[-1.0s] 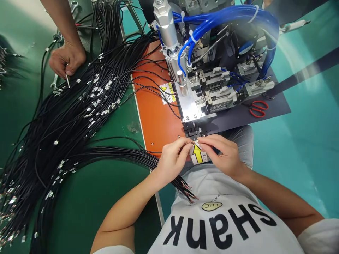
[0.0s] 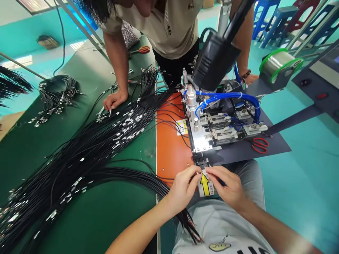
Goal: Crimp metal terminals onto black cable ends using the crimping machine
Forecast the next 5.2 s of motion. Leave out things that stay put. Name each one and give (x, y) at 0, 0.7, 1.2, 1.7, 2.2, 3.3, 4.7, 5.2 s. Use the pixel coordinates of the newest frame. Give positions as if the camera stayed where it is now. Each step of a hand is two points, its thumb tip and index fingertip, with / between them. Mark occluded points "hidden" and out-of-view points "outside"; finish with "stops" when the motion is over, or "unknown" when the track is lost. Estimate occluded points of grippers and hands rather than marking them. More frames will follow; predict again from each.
black cable with stripped end: (129, 159) (137, 158) (138, 159) (139, 160) (142, 159) (142, 160) (143, 160) (144, 158)
left hand: (200, 175)/(203, 177) (200, 173)/(203, 174) (199, 172)/(202, 172) (202, 174)/(202, 172) (203, 166)/(201, 170) (207, 175)/(205, 176) (206, 173)/(202, 175) (205, 172)/(202, 175)
right hand: (211, 177)/(206, 169) (212, 175)/(206, 166) (210, 173)/(209, 166) (206, 172)/(206, 173) (206, 174)/(206, 177) (208, 170)/(208, 174) (206, 174)/(206, 174) (206, 173)/(206, 175)

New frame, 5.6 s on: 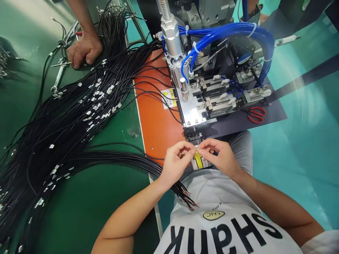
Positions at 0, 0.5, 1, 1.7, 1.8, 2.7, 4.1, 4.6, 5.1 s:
black cable with stripped end: (118, 143) (117, 143) (117, 143) (117, 144) (118, 144) (133, 138) (138, 136) stops
left hand: (198, 150)/(195, 152) (198, 149)/(195, 151) (198, 150)/(196, 153) (198, 150)/(195, 153) (198, 151)/(196, 153) (190, 140)/(194, 137) (187, 140)/(195, 136) stops
right hand: (198, 151)/(198, 151) (199, 151)/(199, 151) (200, 151)/(200, 152) (200, 151)/(197, 149) (200, 151)/(198, 150) (203, 132)/(204, 135) stops

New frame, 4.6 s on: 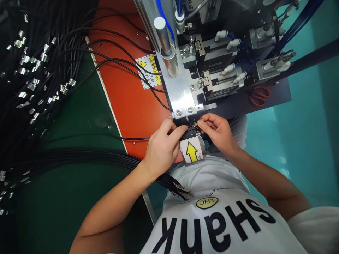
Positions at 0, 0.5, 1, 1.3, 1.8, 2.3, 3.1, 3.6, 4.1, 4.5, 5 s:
black cable with stripped end: (101, 135) (101, 136) (100, 136) (100, 136) (100, 135) (100, 136) (103, 134) (101, 134) (98, 134) (96, 134) (93, 138)

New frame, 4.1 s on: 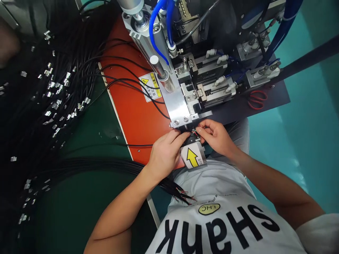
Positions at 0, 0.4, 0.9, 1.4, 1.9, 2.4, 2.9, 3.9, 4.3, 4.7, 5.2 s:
black cable with stripped end: (109, 145) (107, 145) (108, 145) (108, 144) (108, 145) (108, 144) (107, 143) (102, 141) (104, 141) (86, 141) (88, 117)
left hand: (180, 141)/(189, 134) (181, 142)/(189, 135) (180, 141)/(189, 135) (179, 141)/(190, 135) (181, 142)/(189, 135) (180, 141)/(189, 136) (182, 141)/(189, 135) (170, 158)/(173, 141) (171, 157)/(172, 140) (119, 147)/(118, 131) (109, 118)/(106, 109)
right hand: (196, 129)/(199, 132) (195, 129)/(198, 132) (198, 135)/(198, 136) (198, 130)/(197, 130) (196, 130)/(197, 132) (197, 127)/(198, 132) (194, 128)/(196, 133) (198, 128)/(199, 133) (209, 129)/(206, 133) (217, 134)/(214, 135) (232, 134)/(229, 134)

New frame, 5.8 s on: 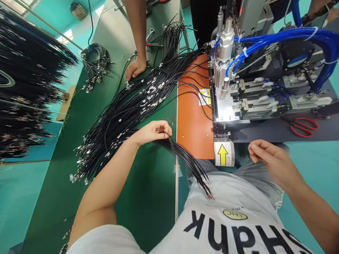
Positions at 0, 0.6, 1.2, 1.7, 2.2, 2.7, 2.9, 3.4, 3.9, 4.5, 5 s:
black cable with stripped end: (159, 131) (173, 135) (180, 134) stops
left hand: (171, 137)/(168, 135) (221, 145)/(225, 144) (229, 142)/(228, 145) (227, 141)/(227, 141) (227, 142)/(230, 138) (228, 142)/(225, 141) (227, 141)/(224, 141) (226, 139)/(223, 141) (226, 139)/(223, 141) (228, 141)/(224, 144) (228, 141)/(223, 144)
right hand: (252, 146)/(250, 151) (232, 149)/(231, 140) (243, 137)/(240, 140) (230, 141)/(232, 142) (229, 142)/(230, 143) (227, 145)/(229, 147) (227, 145)/(228, 147) (226, 145)/(227, 147) (226, 144)/(227, 147) (229, 142)/(230, 144) (227, 142)/(228, 143)

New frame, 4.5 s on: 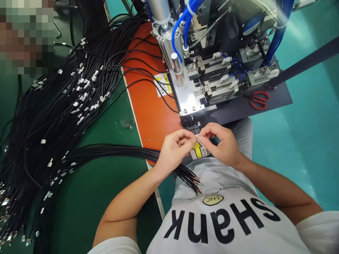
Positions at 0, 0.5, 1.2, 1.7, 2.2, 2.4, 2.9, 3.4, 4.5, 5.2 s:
black cable with stripped end: (137, 147) (137, 148) (139, 147) (139, 147) (139, 147) (138, 147) (138, 147) (139, 146) (146, 136) (145, 137)
left hand: (198, 139)/(195, 142) (197, 138)/(194, 141) (197, 137)/(193, 140) (196, 136)/(194, 139) (196, 136)/(194, 139) (196, 136)/(194, 139) (196, 137)/(193, 140) (197, 138)/(196, 137) (184, 130)/(192, 126) (184, 131)/(192, 126)
right hand: (200, 138)/(201, 141) (197, 139)/(198, 139) (197, 140)/(198, 138) (197, 139)/(199, 139) (197, 138)/(199, 139) (200, 137)/(200, 138) (197, 137)/(196, 136) (202, 132)/(202, 136) (200, 121)/(202, 123) (200, 121)/(202, 123)

